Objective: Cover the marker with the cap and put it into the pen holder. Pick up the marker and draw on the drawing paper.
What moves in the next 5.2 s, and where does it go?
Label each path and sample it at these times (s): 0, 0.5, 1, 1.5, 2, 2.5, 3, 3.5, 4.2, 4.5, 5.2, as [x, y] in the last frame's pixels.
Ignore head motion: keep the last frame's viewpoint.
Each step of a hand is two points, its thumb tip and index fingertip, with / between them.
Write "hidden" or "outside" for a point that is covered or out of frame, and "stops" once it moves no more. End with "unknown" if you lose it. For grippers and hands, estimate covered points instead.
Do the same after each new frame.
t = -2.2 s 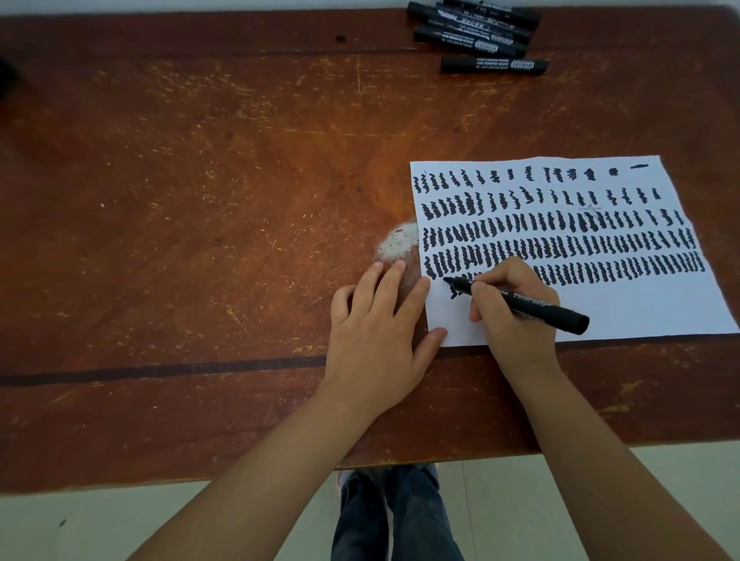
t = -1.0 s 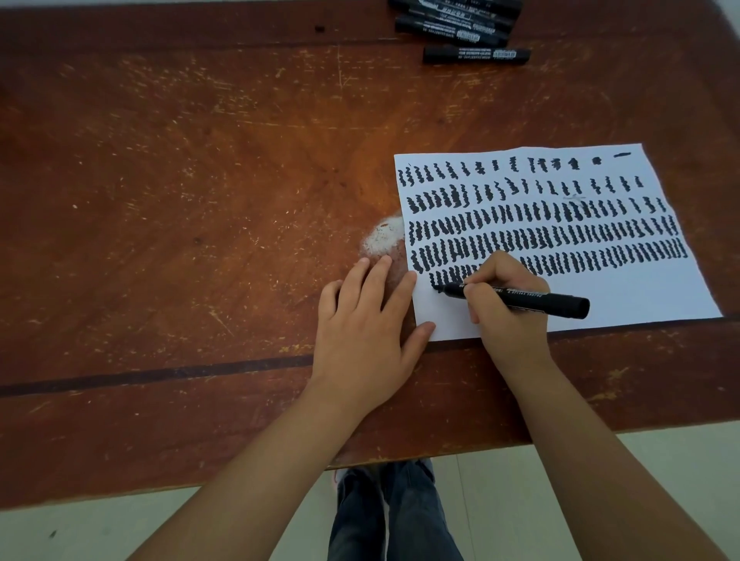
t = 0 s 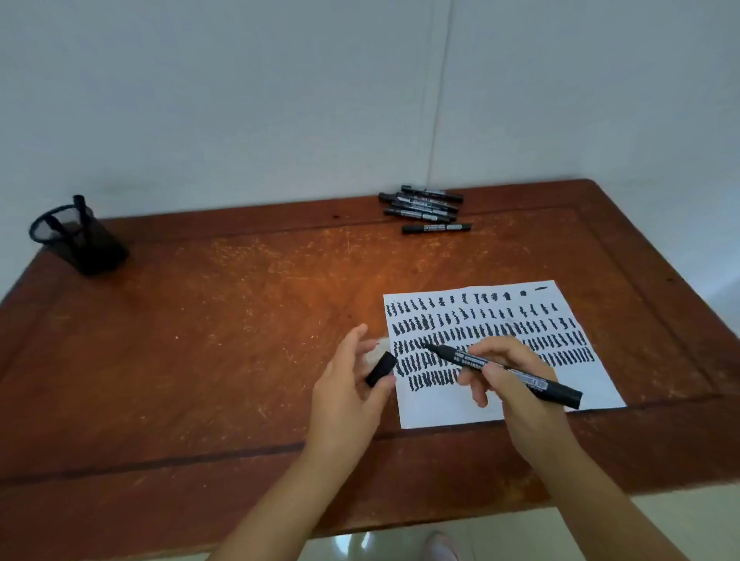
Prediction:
black marker: [504, 374] [557, 306] [514, 232] [441, 218] [467, 233] [234, 312] [13, 212] [37, 231] [54, 230] hidden hidden
black marker: [437, 228] [437, 228] [437, 228] [437, 228] [437, 228] [437, 228] [437, 228] [437, 228] [437, 228] [437, 228] [443, 274]
black marker cap: [380, 369] [417, 339] [386, 281] [361, 257] [390, 265] [184, 352] outside hidden hidden hidden hidden
left hand: [393, 374]/[383, 326] [441, 347]/[457, 325] [407, 271]/[446, 264] [406, 248]/[389, 267] [438, 252]/[397, 270] [219, 345]/[227, 332] [46, 336]/[35, 312] [59, 346]/[75, 370] [205, 321]/[206, 296] [330, 318]/[326, 318] [342, 310]/[323, 302]
right hand: [478, 376]/[467, 364] [526, 308]/[525, 322] [530, 233]/[475, 242] [455, 214]/[417, 200] [466, 243]/[428, 230] [260, 313]/[248, 297] [49, 218]/[33, 207] [42, 213]/[54, 232] [314, 288]/[330, 276] [430, 244]/[445, 236] [468, 260]/[460, 266]

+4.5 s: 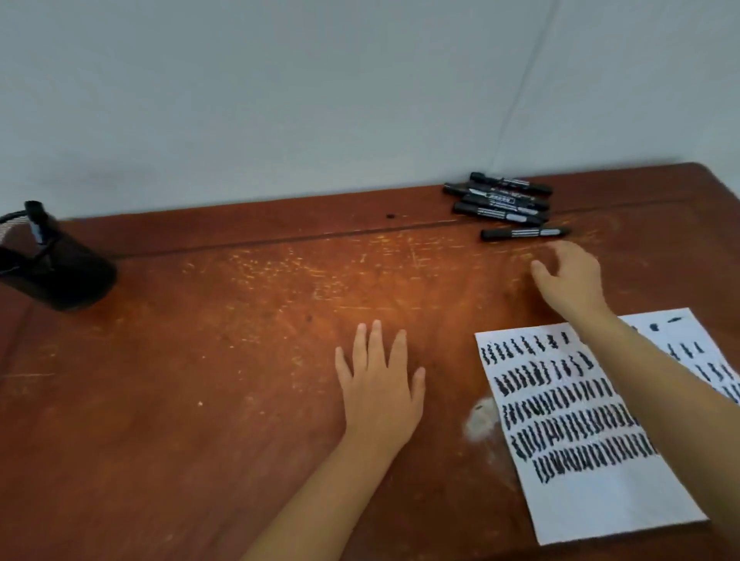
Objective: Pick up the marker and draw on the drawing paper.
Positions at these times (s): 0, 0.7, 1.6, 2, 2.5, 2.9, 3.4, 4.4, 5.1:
black marker: [525, 234] [567, 307] outside outside outside [673, 545] [678, 559] [677, 438] [618, 493]
black marker cap: hidden [518, 310] hidden hidden hidden hidden hidden [550, 560] hidden
left hand: [415, 373]/[397, 361] [433, 362]/[391, 338] outside outside outside outside outside [565, 547]/[550, 556] [532, 518]/[510, 468]
right hand: [532, 258]/[547, 244] [610, 293]/[595, 299] [626, 553]/outside outside [670, 555]/outside [655, 459]/[676, 483] [648, 452]/[671, 477] [736, 419]/[671, 441] [561, 468]/[571, 470]

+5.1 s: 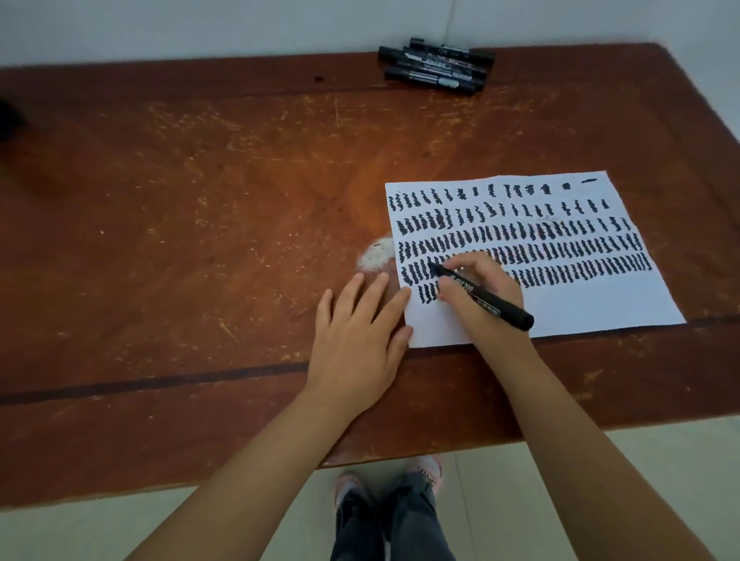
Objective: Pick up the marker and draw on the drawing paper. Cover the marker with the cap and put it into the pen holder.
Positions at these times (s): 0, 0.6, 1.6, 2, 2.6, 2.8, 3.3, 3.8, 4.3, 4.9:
black marker: [482, 297] [476, 308] [472, 309] [477, 310] [480, 312] [491, 309] [562, 240] hidden hidden hidden
left hand: [405, 325]/[400, 297] [410, 332]/[402, 305] [409, 331]/[402, 303] [408, 332]/[400, 304] [409, 333]/[401, 305] [407, 332]/[400, 304] [378, 291]/[367, 228] [506, 64]/[422, 9] unknown
right hand: [435, 278]/[437, 271] [432, 289]/[437, 298] [429, 290]/[432, 300] [433, 296]/[436, 306] [437, 300]/[441, 313] [439, 296]/[444, 307] [504, 225]/[503, 212] unknown

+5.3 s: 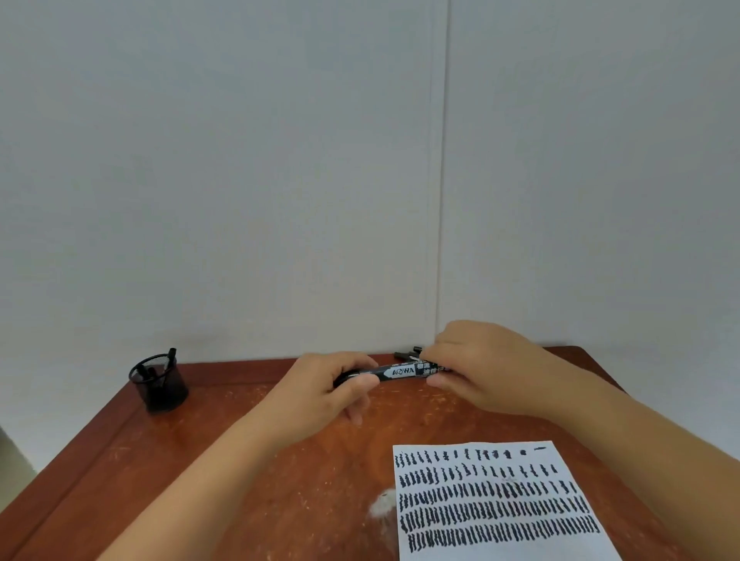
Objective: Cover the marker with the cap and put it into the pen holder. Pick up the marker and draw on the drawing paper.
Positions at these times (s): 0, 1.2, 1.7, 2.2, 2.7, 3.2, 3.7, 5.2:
black marker: [407, 370] [255, 442] [148, 362] [140, 371] [139, 372] hidden hidden hidden
black marker: [426, 372] [426, 372] [426, 372] [426, 372] [426, 372] [426, 372] [426, 383] outside
black marker cap: [349, 377] [212, 464] [133, 367] hidden hidden hidden hidden hidden
left hand: [375, 374]/[388, 378] [238, 469]/[246, 444] [111, 464]/[109, 445] [114, 467]/[116, 448] [126, 470]/[126, 457] [304, 450]/[300, 435] [333, 462]/[316, 458] outside
right hand: [416, 370]/[419, 361] [273, 442]/[267, 433] [157, 363]/[155, 356] [147, 359]/[149, 372] [168, 374]/[182, 360] [402, 384]/[415, 372] [440, 384]/[440, 376] outside

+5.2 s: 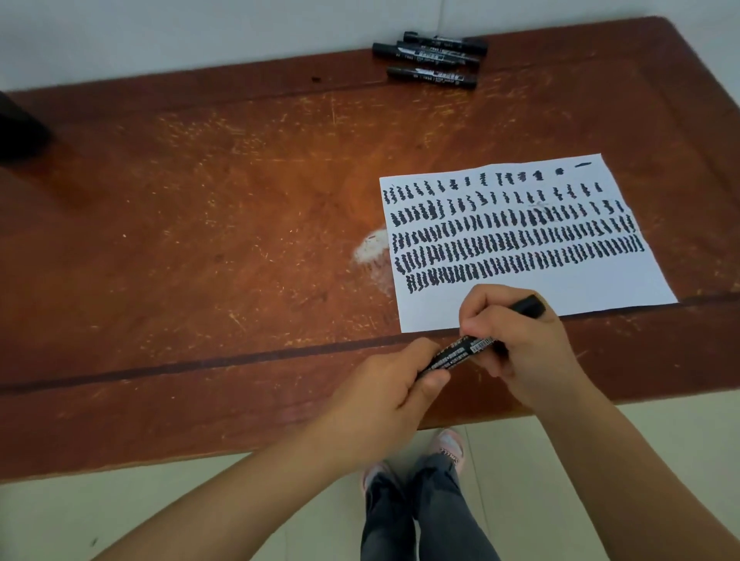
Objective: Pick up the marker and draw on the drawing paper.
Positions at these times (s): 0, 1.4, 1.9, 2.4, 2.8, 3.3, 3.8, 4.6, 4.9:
black marker: [472, 345] [516, 344] [495, 339] [483, 323] [487, 326] [488, 330] [577, 233] [498, 281] [464, 289]
black marker cap: hidden hidden hidden hidden [468, 402] [439, 380] [417, 363] [374, 321] [363, 310]
left hand: [456, 373]/[438, 371] [516, 393]/[510, 427] [498, 369]/[487, 402] [484, 363]/[467, 395] [500, 395]/[479, 415] [502, 365]/[481, 408] [439, 349]/[419, 389] [356, 315]/[355, 291] [389, 319]/[390, 296]
right hand: [457, 335]/[474, 346] [526, 252]/[522, 282] [497, 257]/[505, 280] [478, 239]/[493, 260] [482, 222]/[492, 247] [491, 224]/[504, 258] [632, 165]/[644, 184] [455, 267]/[472, 270] [418, 277]/[422, 273]

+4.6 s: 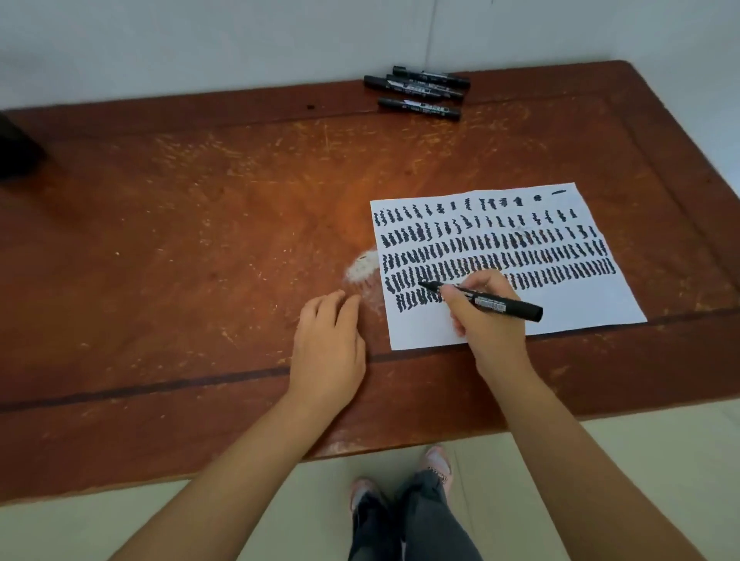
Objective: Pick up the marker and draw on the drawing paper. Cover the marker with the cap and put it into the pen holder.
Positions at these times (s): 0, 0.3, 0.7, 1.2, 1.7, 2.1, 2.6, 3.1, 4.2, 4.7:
black marker: [482, 301] [446, 307] [446, 310] [443, 310] [446, 312] [449, 314] [453, 315] [475, 287] hidden hidden
black marker cap: [366, 339] [354, 328] [354, 328] [354, 328] [354, 328] [354, 328] [354, 328] [343, 310] hidden hidden
left hand: [347, 333]/[347, 310] [380, 336]/[380, 315] [381, 339]/[383, 319] [379, 337]/[378, 314] [379, 337]/[378, 314] [378, 338]/[379, 314] [378, 338]/[377, 314] [344, 314]/[353, 273] unknown
right hand: [442, 287]/[458, 291] [407, 296]/[411, 293] [411, 298]/[417, 306] [408, 300]/[411, 306] [409, 301]/[416, 311] [414, 304]/[419, 315] [415, 307]/[421, 318] [434, 279]/[443, 270] unknown

